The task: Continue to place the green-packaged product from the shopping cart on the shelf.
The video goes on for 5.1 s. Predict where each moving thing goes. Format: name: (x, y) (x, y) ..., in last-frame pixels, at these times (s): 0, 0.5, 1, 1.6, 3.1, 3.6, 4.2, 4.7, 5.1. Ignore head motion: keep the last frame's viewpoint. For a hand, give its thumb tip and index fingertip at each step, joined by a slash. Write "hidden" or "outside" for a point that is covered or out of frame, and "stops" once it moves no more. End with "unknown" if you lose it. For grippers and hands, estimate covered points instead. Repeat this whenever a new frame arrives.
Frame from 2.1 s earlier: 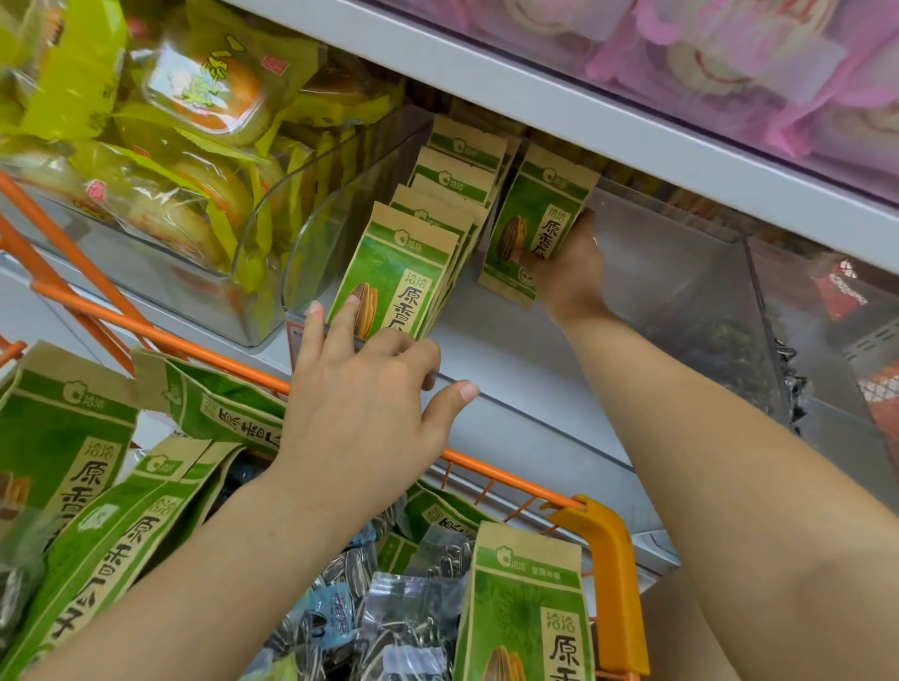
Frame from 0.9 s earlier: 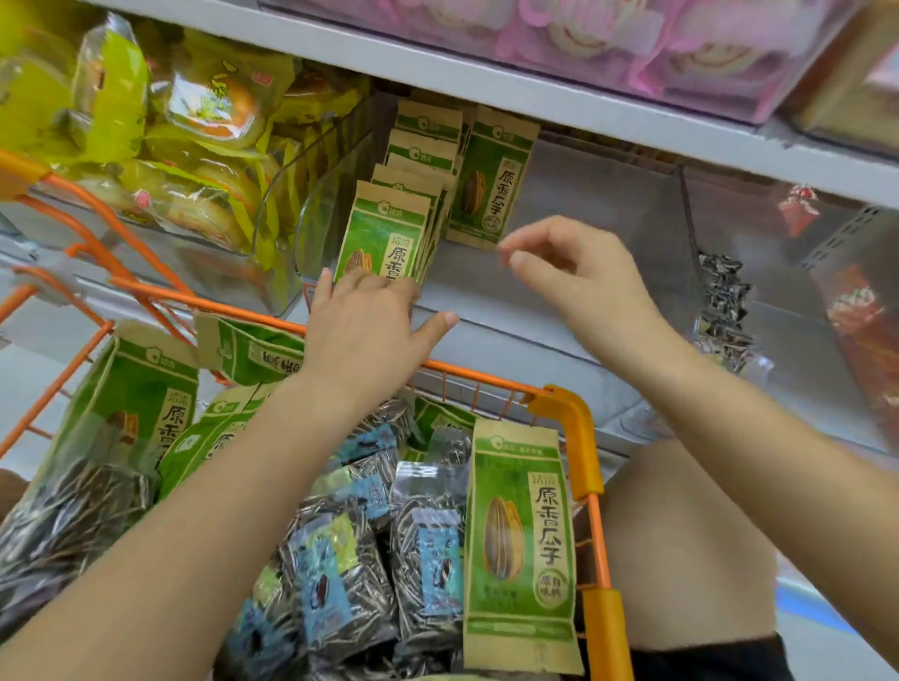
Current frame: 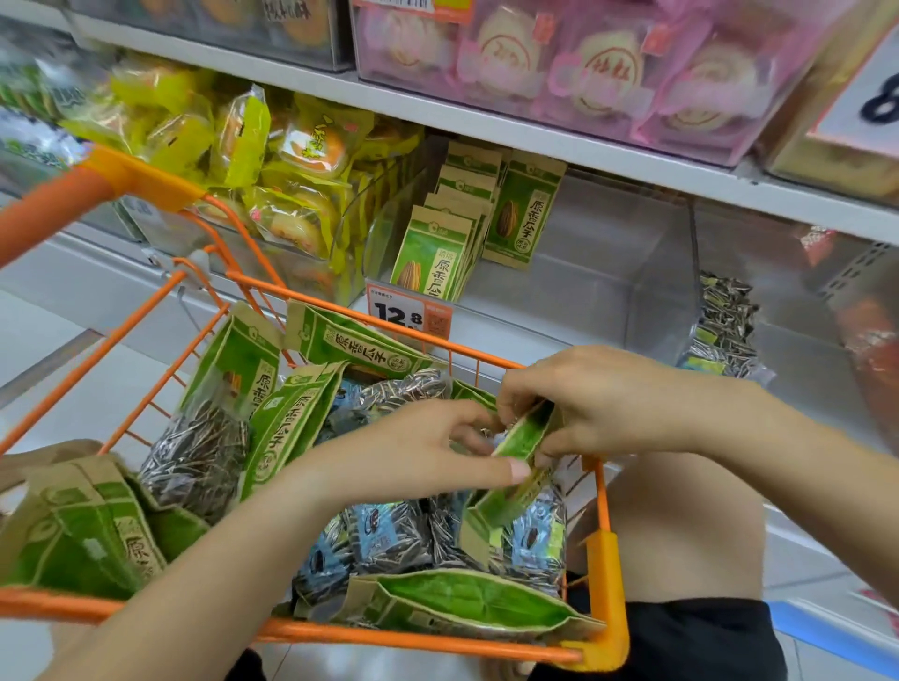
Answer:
green sunflower seed packet: (508, 477) (425, 356) (460, 342) (467, 343) hidden hidden hidden hidden (520, 231)
green sunflower seed packet: (288, 425) (288, 425) (310, 384) (284, 374) (539, 236) (518, 217) (517, 223) (519, 226) (485, 302)
left hand: (530, 466)/(521, 436) (412, 333)/(433, 331) (342, 424)/(300, 389) (284, 326)/(295, 307) (453, 305)/(423, 296) (442, 311)/(424, 302) (441, 310)/(424, 301) (441, 311)/(424, 302) (430, 284)/(420, 261)
right hand: (526, 457)/(494, 413) (442, 371)/(428, 342) (462, 347)/(454, 337) (477, 339)/(472, 326) (530, 234)/(548, 232) (511, 230)/(546, 210) (517, 239)/(531, 223) (523, 239)/(560, 228) (533, 288)/(522, 265)

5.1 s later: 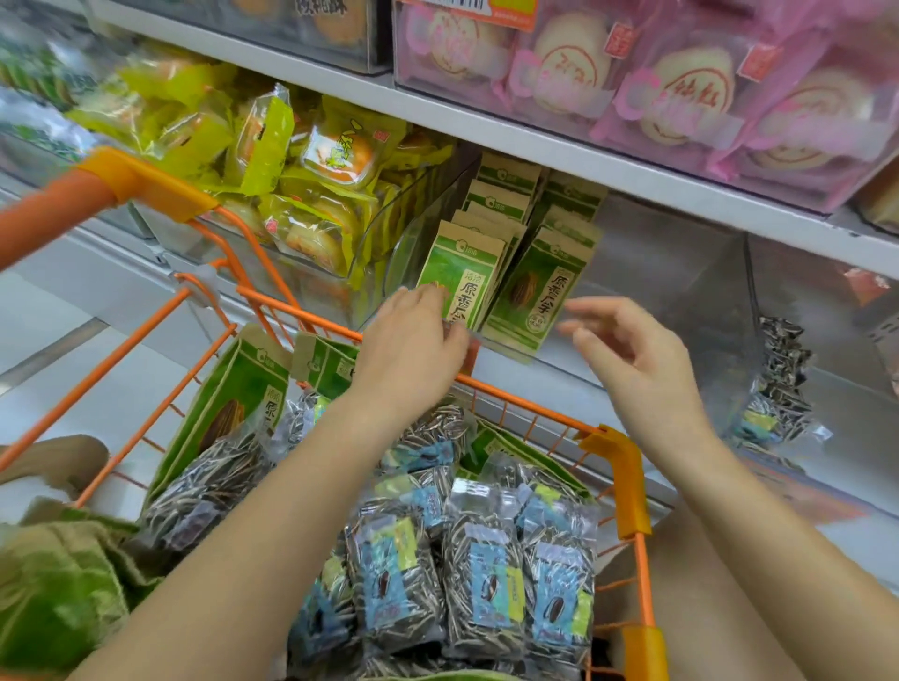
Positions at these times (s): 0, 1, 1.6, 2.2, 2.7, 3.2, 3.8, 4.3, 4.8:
green sunflower seed packet: (329, 366) (385, 391) (378, 401) (462, 464) (477, 420) hidden hidden hidden hidden
green sunflower seed packet: (63, 597) (63, 597) outside (392, 411) (417, 381) (500, 356) (536, 313) (523, 309) (560, 274)
left hand: (458, 315)/(447, 286) (338, 338)/(323, 353) (130, 524)/(68, 543) (300, 289)/(301, 288) (314, 289)/(351, 293) (486, 314)/(498, 315) (461, 318)/(429, 276) (457, 317)/(431, 288) (455, 319)/(436, 303)
right hand: (576, 331)/(565, 305) (386, 435)/(383, 382) (367, 441)/(366, 407) (460, 434)/(429, 421) (445, 399)/(428, 390) (470, 370)/(470, 331) (525, 319)/(533, 328) (514, 317)/(523, 320) (545, 287)/(558, 276)

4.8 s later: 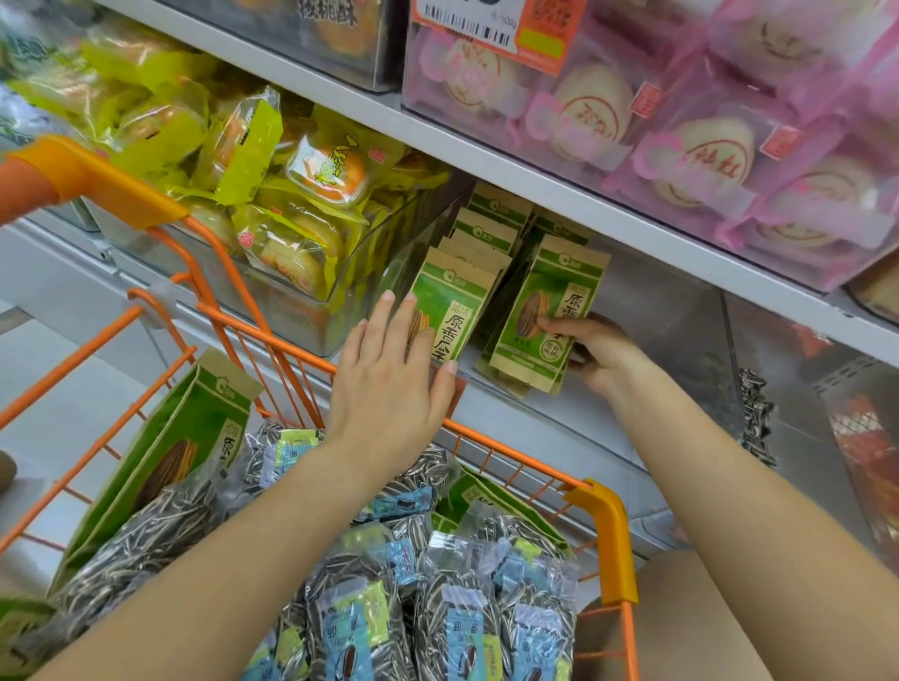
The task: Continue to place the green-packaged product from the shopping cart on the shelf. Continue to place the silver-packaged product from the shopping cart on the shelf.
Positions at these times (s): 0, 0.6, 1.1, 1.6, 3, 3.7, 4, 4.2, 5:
green sunflower seed packet: (548, 313) (546, 287) (531, 303) (522, 304) (506, 352) stops
silver seed bag with blue label: hidden hidden hidden (454, 631) (479, 646) (496, 569) (509, 535) hidden hidden
silver seed bag with blue label: hidden hidden hidden (353, 625) (358, 629) (393, 538) (444, 535) (441, 530) (795, 503)
left hand: (445, 358)/(423, 336) (443, 361)/(422, 348) (441, 362)/(420, 351) (438, 363)/(423, 347) (327, 538)/(347, 519) (447, 431)/(450, 445) (482, 442)/(479, 451) (466, 423)/(461, 437) (737, 388)/(719, 403)
right hand: (533, 325)/(544, 314) (527, 308)/(558, 285) (515, 318)/(539, 297) (533, 299)/(533, 292) (466, 546)/(492, 547) (489, 439)/(508, 471) (492, 420)/(512, 457) (514, 409)/(491, 440) (819, 565)/(759, 446)

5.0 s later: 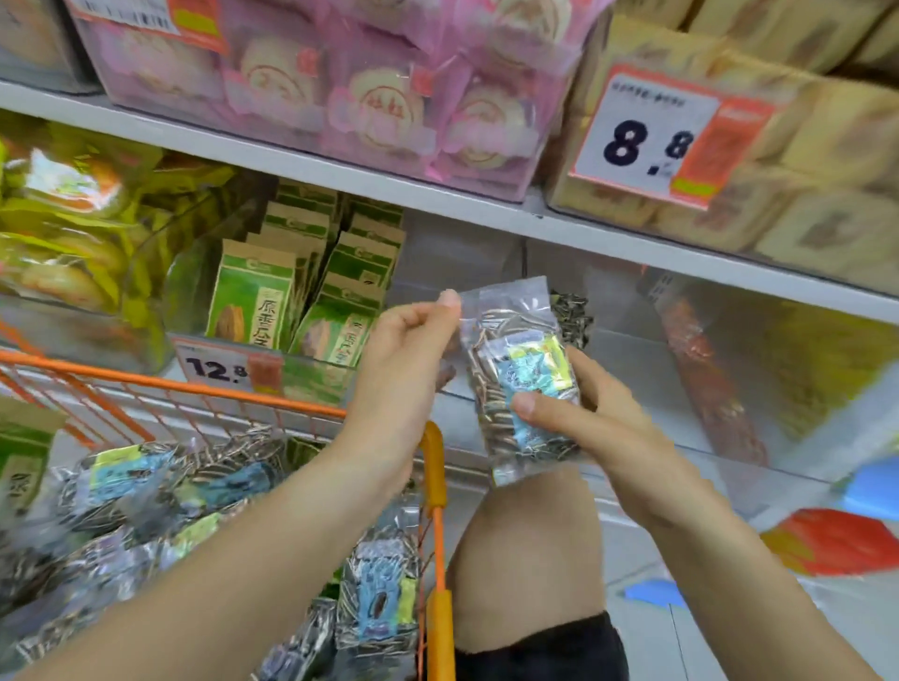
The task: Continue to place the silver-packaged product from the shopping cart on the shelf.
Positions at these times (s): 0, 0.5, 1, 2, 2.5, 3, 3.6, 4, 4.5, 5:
silver seed bag with blue label: (523, 376) (707, 369) (683, 386) (723, 392) (642, 413) (695, 385) (639, 327) (617, 324) stops
left hand: (456, 295)/(461, 313) (590, 397)/(593, 396) (560, 412)/(560, 407) (572, 395)/(578, 376) (575, 356)/(555, 347) (604, 431)/(617, 382) (575, 326)/(561, 300) (566, 330)/(562, 321) (568, 321)/(563, 322) (478, 358)/(480, 341)
right hand: (514, 414)/(512, 342) (684, 390)/(713, 353) (665, 403)/(700, 348) (768, 416)/(689, 365) (665, 421)/(624, 399) (697, 391)/(698, 362) (641, 330)/(659, 312) (628, 339)/(636, 309) (634, 348)/(663, 334) (570, 355)/(573, 359)

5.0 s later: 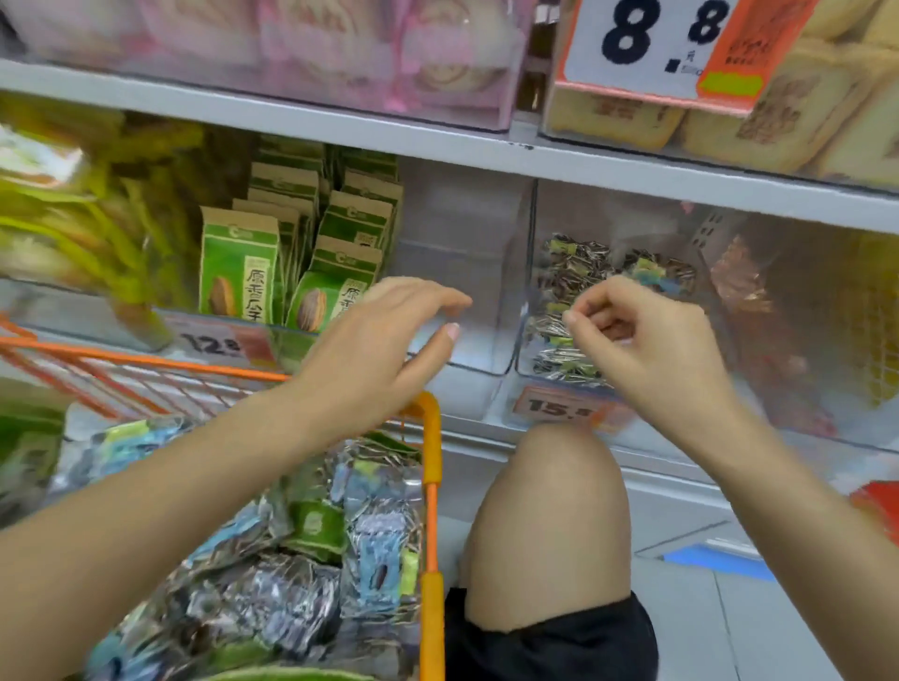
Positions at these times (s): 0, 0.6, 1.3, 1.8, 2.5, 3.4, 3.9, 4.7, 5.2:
silver seed bag with blue label: (372, 470) (315, 487) (218, 480) (294, 359) hidden hidden hidden hidden hidden
silver seed bag with blue label: hidden (214, 520) (214, 520) (198, 472) (238, 398) (686, 318) (648, 303) (657, 316) (654, 318)
left hand: (455, 326)/(464, 305) (203, 529)/(164, 504) (154, 467)/(159, 416) (176, 465)/(168, 442) (240, 311)/(240, 304) (503, 317)/(467, 344) stops
right hand: (569, 316)/(573, 321) (266, 480)/(259, 449) (182, 536)/(196, 455) (268, 399)/(304, 345) (234, 401)/(254, 365) (669, 347)/(690, 319) (639, 333)/(655, 256) (649, 339)/(681, 308) (656, 343)/(679, 298)

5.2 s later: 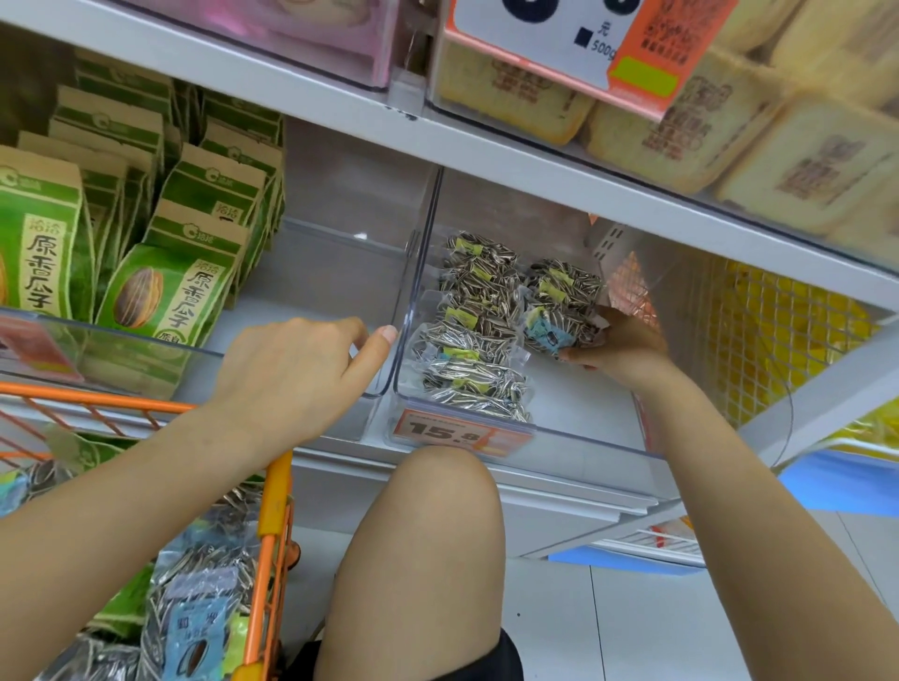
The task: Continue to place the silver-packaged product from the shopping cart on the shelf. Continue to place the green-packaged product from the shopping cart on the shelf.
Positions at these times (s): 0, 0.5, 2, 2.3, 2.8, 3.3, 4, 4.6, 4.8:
green sunflower seed packet: hidden hidden hidden hidden hidden outside (227, 226) (173, 287) (185, 287)
right hand: (560, 354)/(585, 309) (560, 302)/(558, 289) outside outside outside outside (214, 205)/(230, 217) (148, 309)/(184, 301) (155, 309)/(198, 301)

